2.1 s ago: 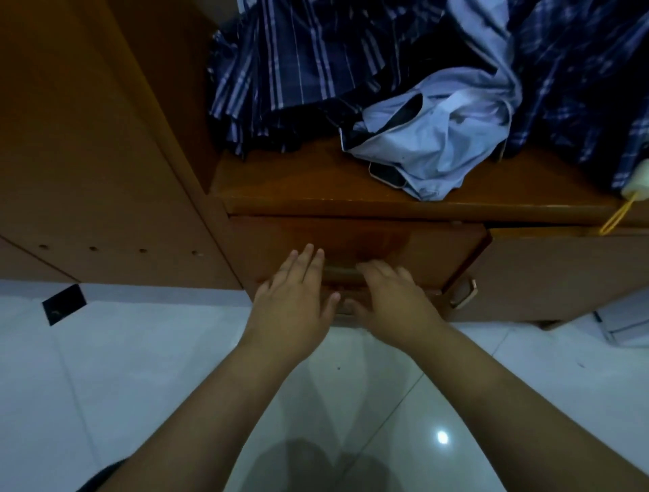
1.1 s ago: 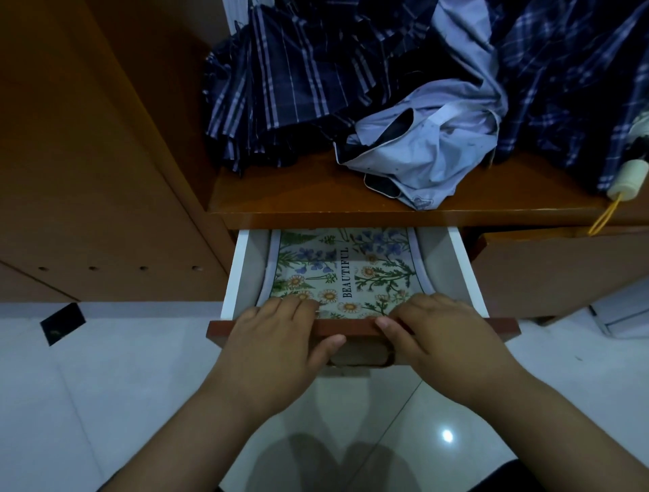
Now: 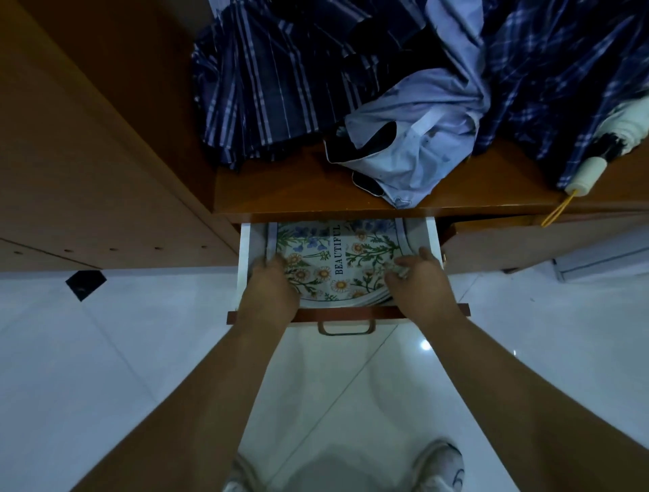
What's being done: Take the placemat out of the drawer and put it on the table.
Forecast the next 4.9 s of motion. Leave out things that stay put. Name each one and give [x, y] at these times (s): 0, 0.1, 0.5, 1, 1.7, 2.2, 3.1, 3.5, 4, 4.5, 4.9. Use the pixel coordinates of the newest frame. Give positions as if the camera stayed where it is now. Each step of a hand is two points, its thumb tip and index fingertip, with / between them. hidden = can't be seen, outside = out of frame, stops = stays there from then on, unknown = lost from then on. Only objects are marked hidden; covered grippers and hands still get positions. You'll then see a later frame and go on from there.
green floral BEAUTIFUL placemat stack: [340, 259] [340, 259] [338, 258] [342, 252] [348, 281] [458, 335] hidden hidden hidden hidden hidden
left hand: [281, 291]/[283, 270] [278, 289]/[283, 277] [281, 273]/[288, 269] [285, 263]/[290, 257] [290, 292]/[292, 256] [303, 347]/[322, 277] unknown
right hand: [387, 274]/[396, 263] [388, 270]/[398, 259] [395, 271]/[397, 269] [401, 249]/[397, 250] [400, 287]/[405, 253] [595, 376]/[558, 265] unknown

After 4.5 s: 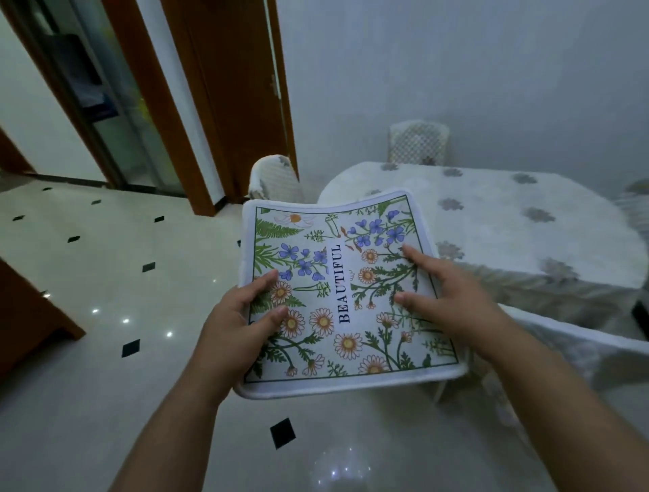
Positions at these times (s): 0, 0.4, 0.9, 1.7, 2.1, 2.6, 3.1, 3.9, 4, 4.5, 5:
green floral BEAUTIFUL placemat stack: [343, 290] [408, 267] [429, 231] [463, 195] [461, 208] [460, 217] [458, 219] [455, 215] [455, 215] [455, 215] hidden
left hand: [285, 308]/[276, 270] [366, 249]/[364, 216] [384, 197]/[386, 175] [444, 170]/[441, 158] [444, 188]/[441, 177] [446, 198]/[441, 191] [445, 199]/[437, 192] [440, 171]/[428, 164] [426, 169]/[412, 163] [255, 200]/[230, 197] [9, 354]/outside
right hand: [394, 296]/[403, 240] [447, 258]/[467, 219] [447, 212]/[470, 184] [485, 176]/[496, 160] [481, 191]/[488, 179] [480, 199]/[483, 192] [479, 202]/[487, 193] [461, 170]/[473, 165] [449, 167]/[462, 160] [287, 183]/[291, 168] [76, 284]/[62, 259]

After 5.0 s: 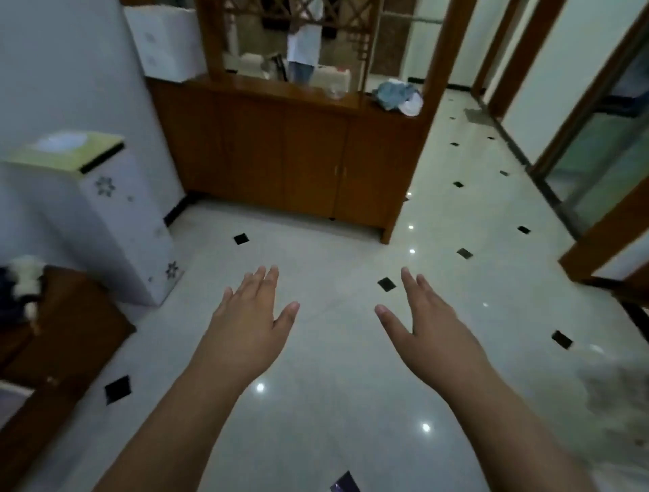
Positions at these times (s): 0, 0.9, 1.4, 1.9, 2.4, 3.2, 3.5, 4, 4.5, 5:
left hand: [293, 296]/[271, 259] [11, 357]/outside outside outside outside outside outside outside outside outside
right hand: [381, 304]/[407, 262] [106, 272]/[90, 234] outside outside outside outside outside/[2, 420] [0, 426]/outside outside/[4, 425] outside

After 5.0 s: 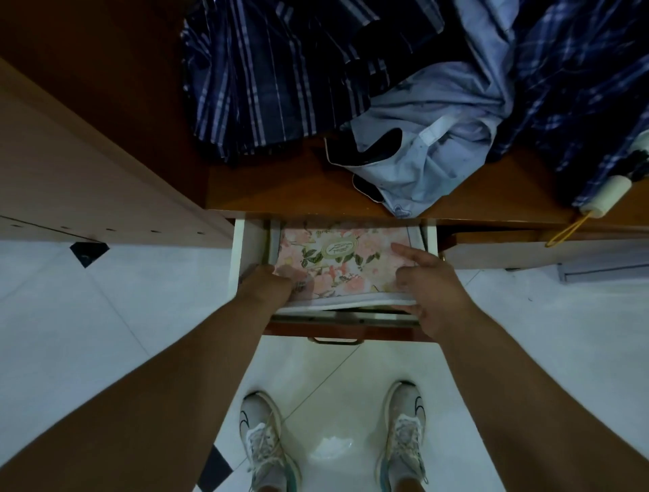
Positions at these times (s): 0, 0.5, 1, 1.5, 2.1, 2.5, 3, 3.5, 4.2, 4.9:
pink floral placemat: [342, 260] [351, 314] hidden hidden hidden hidden hidden hidden hidden hidden
left hand: [305, 276]/[287, 280] [272, 324]/[298, 295] [259, 405]/[354, 193] unknown
right hand: [397, 279]/[388, 246] [429, 308]/[426, 259] unknown

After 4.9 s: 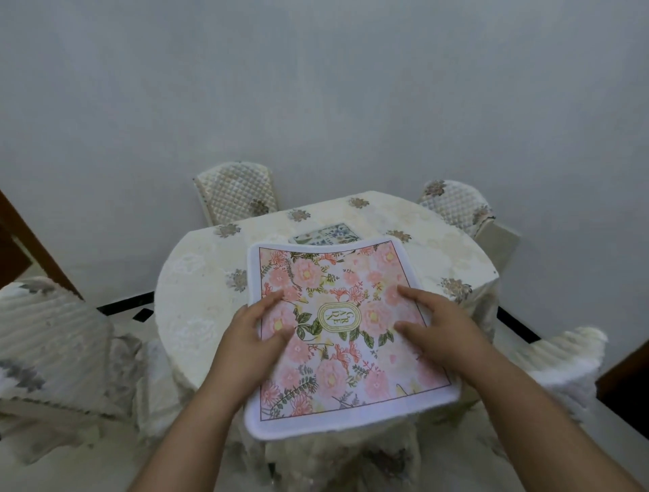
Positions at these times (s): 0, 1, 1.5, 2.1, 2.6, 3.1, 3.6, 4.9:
pink floral placemat: [342, 327] [350, 253] [336, 242] [336, 249] [343, 249] [367, 239] [429, 247] outside
left hand: [293, 326]/[283, 290] [328, 264]/[316, 250] [319, 247]/[309, 237] [319, 251]/[305, 244] [325, 253]/[319, 244] [340, 246]/[337, 227] [390, 249]/[385, 227] outside
right hand: [397, 320]/[399, 283] [371, 243]/[367, 230] [355, 235]/[353, 225] [355, 241]/[353, 234] [359, 241]/[356, 233] [386, 237]/[381, 226] [464, 245]/[462, 226] outside

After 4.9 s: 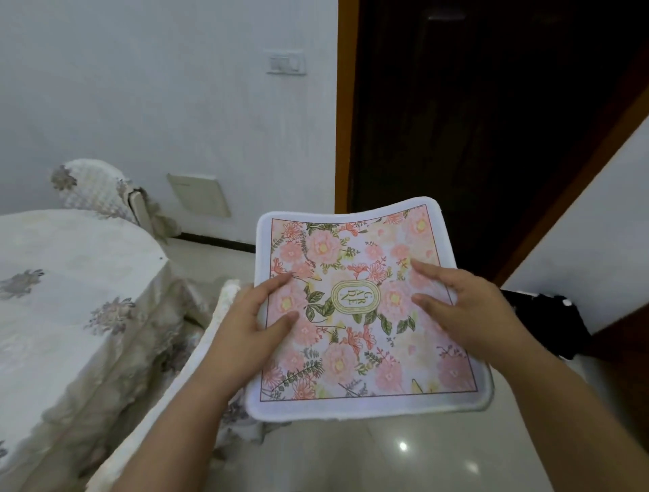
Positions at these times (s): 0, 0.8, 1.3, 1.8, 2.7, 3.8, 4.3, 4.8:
pink floral placemat: [358, 306] [275, 174] [200, 152] [123, 163] [28, 200] [56, 227] [56, 229] [59, 235]
left hand: [294, 311]/[291, 273] [235, 172]/[226, 152] [176, 155]/[154, 146] [112, 177]/[81, 175] [58, 213]/[26, 225] [83, 231]/[67, 245] [86, 235]/[77, 254] [47, 263]/[36, 287]
right hand: [417, 293]/[416, 258] [302, 151]/[298, 136] [217, 127]/[203, 116] [130, 140]/[107, 133] [14, 188]/outside [50, 227]/[26, 235] [41, 217]/[18, 227] [15, 251]/outside

